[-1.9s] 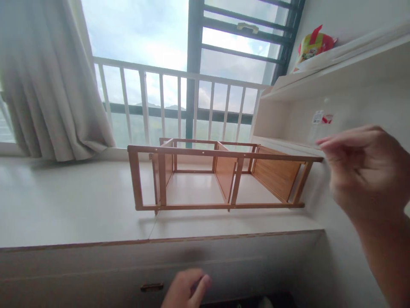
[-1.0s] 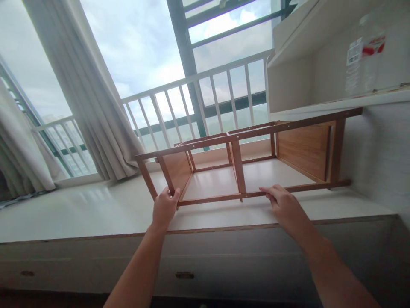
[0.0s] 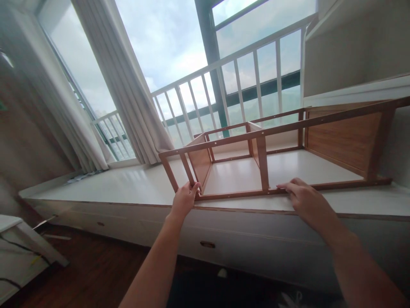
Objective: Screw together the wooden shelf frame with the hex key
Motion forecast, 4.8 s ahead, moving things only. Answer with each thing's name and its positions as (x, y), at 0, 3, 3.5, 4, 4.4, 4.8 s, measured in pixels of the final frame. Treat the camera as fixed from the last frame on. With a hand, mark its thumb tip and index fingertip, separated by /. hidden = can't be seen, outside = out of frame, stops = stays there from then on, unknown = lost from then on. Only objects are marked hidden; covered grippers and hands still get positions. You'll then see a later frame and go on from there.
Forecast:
metal hex key: hidden hidden hidden (323, 126) (306, 126) (303, 127)

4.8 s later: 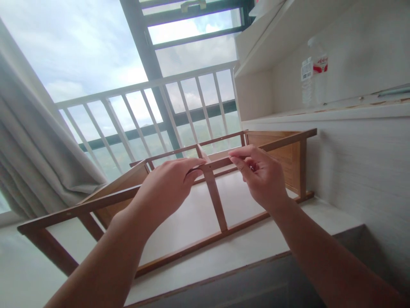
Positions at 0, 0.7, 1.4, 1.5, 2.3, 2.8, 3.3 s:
metal hex key: (252, 167) (237, 174) (226, 172) (226, 172) (235, 177) (241, 180) hidden
left hand: (200, 168)/(207, 163) (200, 170)/(211, 161) (198, 171)/(209, 167) (197, 171)/(210, 168) (199, 169)/(209, 164) (199, 171)/(205, 159) (236, 253)/(242, 254)
right hand: (234, 158)/(229, 159) (223, 171)/(217, 169) (214, 171)/(209, 170) (212, 170)/(209, 170) (210, 174)/(213, 168) (238, 181)/(228, 178) (251, 260)/(244, 268)

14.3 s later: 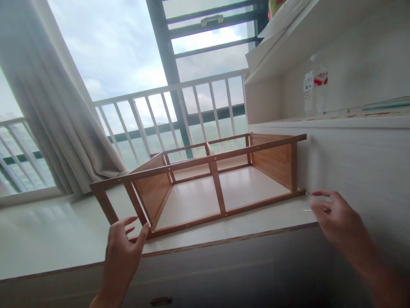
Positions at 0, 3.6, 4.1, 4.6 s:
wooden shelf frame: (215, 180) hidden (245, 305) (245, 305)
metal hex key: (309, 209) hidden hidden (232, 187)
small metal screw: hidden hidden (186, 243) (194, 228)

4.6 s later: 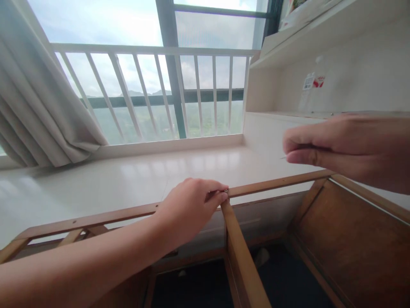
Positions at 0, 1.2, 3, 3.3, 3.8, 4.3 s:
metal hex key: (284, 158) (234, 165) (230, 174) (229, 175) (229, 174) (232, 172)
right hand: (272, 164)/(299, 172) (241, 167)/(235, 172) (228, 177)/(229, 184) (227, 175)/(229, 184) (224, 178)/(230, 183) (228, 178)/(229, 183)

